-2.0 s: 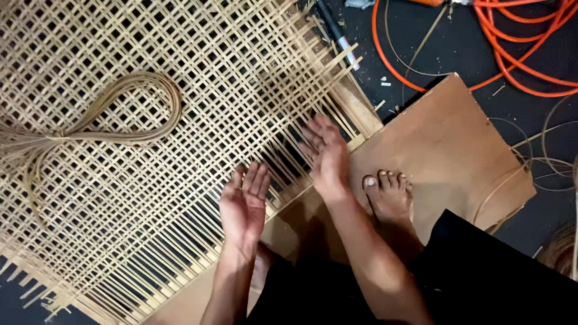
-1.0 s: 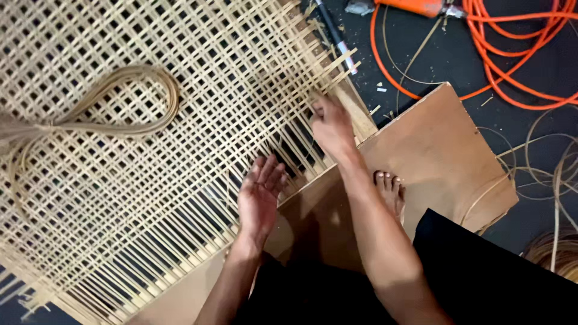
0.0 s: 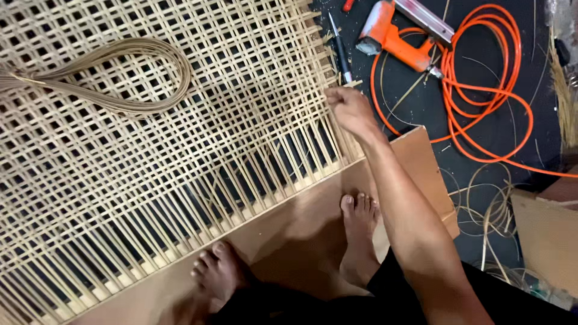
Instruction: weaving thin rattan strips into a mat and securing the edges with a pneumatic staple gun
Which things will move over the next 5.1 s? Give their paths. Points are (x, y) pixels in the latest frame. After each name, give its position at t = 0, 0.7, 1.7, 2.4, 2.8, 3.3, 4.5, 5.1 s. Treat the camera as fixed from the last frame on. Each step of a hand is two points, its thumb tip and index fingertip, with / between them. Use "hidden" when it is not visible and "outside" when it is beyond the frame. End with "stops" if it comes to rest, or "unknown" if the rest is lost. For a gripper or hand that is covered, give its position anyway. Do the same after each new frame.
looped bundle of rattan strips: (95, 78) (95, 78) (74, 76) (185, 142) (225, 148) (124, 23) (215, 38) (215, 38)
single long rattan strip: hidden hidden hidden (266, 155) (353, 110) (412, 78) (354, 113) (355, 123)
left hand: (234, 253)/(239, 250) (220, 250)/(205, 257) (162, 122)/(158, 105) (238, 168)/(223, 168) (232, 180)/(235, 140) (109, 40)/outside (341, 123)/(340, 121) (339, 128)/(329, 119)
right hand: (336, 101)/(324, 94) (319, 110)/(320, 98) (287, 146)/(285, 131) (288, 159)/(281, 146) (365, 116)/(364, 111) (429, 80)/(428, 82) (358, 112)/(360, 116) (363, 125)/(370, 129)

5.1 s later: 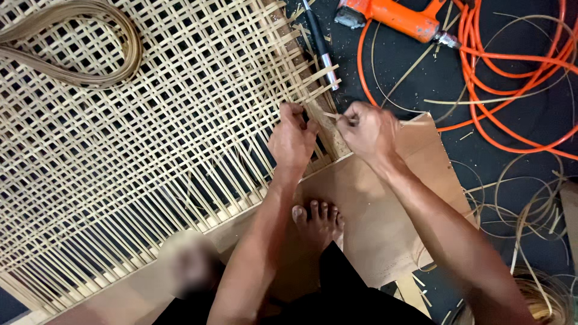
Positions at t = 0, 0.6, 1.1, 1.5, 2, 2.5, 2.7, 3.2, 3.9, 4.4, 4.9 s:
single long rattan strip: (331, 116) (328, 114) (325, 115) (323, 110) (322, 107) (317, 110) (317, 110) (322, 111) (323, 109) (329, 107) (328, 112)
left hand: (312, 123)/(299, 113) (313, 123)/(299, 112) (311, 124)/(299, 112) (307, 124)/(298, 111) (308, 124)/(299, 112) (307, 126)/(298, 113) (306, 127)/(298, 116) (304, 129)/(294, 127) (307, 118)/(308, 118) (305, 120)/(303, 118) (286, 128)/(292, 128)
right hand: (340, 118)/(349, 122) (338, 123)/(340, 125) (336, 120)/(334, 120) (331, 107)/(334, 101) (325, 109)/(332, 102) (318, 98)/(325, 98) (319, 112)/(331, 105) (333, 110)/(333, 106) (334, 118)/(324, 108) (342, 103)/(344, 102) (347, 104)/(345, 103)

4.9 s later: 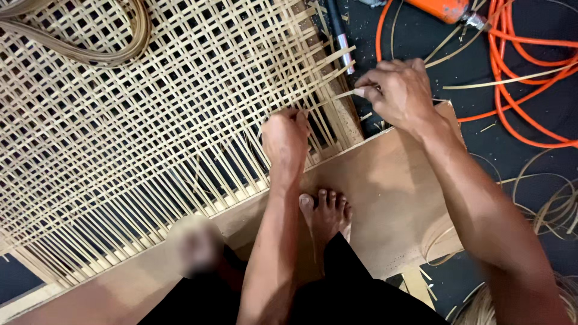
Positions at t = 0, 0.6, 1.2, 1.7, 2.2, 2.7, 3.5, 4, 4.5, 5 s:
single long rattan strip: (341, 96) (343, 96) (343, 98) (341, 103) (328, 110) (328, 111) (325, 112) (323, 113) (307, 119) (306, 120)
left hand: (296, 112)/(302, 112) (304, 116)/(304, 115) (295, 119)/(294, 119) (279, 131)/(279, 129) (276, 141)/(280, 138) (265, 140)/(264, 136) (256, 146)/(258, 143) (244, 148)/(241, 147) (230, 155)/(232, 153) (226, 159)/(227, 155)
right hand: (362, 88)/(360, 87) (362, 90)/(362, 88) (363, 93)/(364, 90) (364, 95)/(363, 92) (354, 103)/(353, 101) (363, 96)/(354, 98) (360, 97)/(358, 98) (367, 99)/(363, 98) (346, 106)/(344, 103) (355, 102)/(351, 102)

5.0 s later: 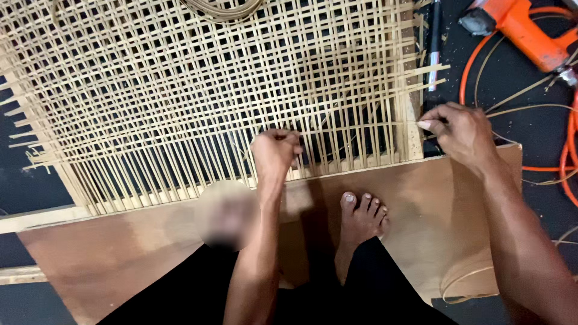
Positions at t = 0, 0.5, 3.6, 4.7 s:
single long rattan strip: (379, 125) (376, 125) (211, 148) (270, 122)
left hand: (293, 139)/(293, 137) (282, 136)/(279, 133) (244, 222)/(255, 219) (396, 98)/(400, 76)

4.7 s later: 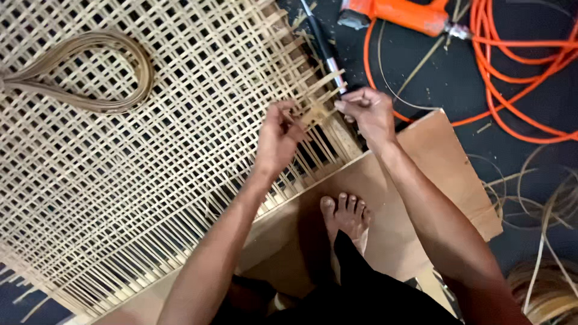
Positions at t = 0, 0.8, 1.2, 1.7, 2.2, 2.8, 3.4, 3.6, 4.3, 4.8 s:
single long rattan strip: (194, 191) (199, 195) (201, 197) (209, 189) (197, 195) (191, 207) (194, 199) (195, 200) stops
left hand: (298, 125)/(294, 104) (318, 113)/(311, 97) (306, 114)/(306, 107) (312, 113)/(305, 98) (307, 115)/(300, 113) (306, 114)/(305, 105) (311, 116)/(303, 114) (310, 116)/(302, 114) (307, 115)/(304, 116) (311, 118)/(307, 116)
right hand: (341, 102)/(347, 95) (347, 105)/(352, 91) (359, 94)/(367, 87) (360, 92)/(367, 89) (350, 90)/(355, 84) (342, 102)/(351, 86) (336, 101)/(355, 82) (337, 96)/(353, 87) (328, 102)/(341, 93) (330, 100)/(341, 97)

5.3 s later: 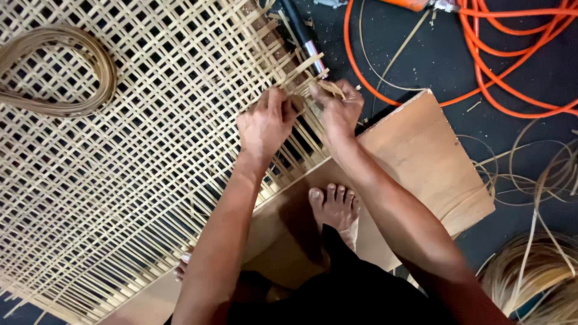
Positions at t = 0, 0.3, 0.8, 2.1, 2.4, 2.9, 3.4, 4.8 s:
left hand: (290, 104)/(284, 103) (287, 104)/(283, 107) (287, 106)/(282, 103) (299, 117)/(292, 108) (295, 112)/(292, 108) (293, 108)/(291, 106) (293, 105)/(300, 106) (291, 115)/(299, 101)
right hand: (308, 85)/(320, 86) (318, 90)/(335, 79) (325, 93)/(330, 95) (313, 101)/(315, 100) (316, 94)/(320, 93) (319, 94)/(322, 95) (319, 94)/(323, 93) (313, 87)/(336, 65)

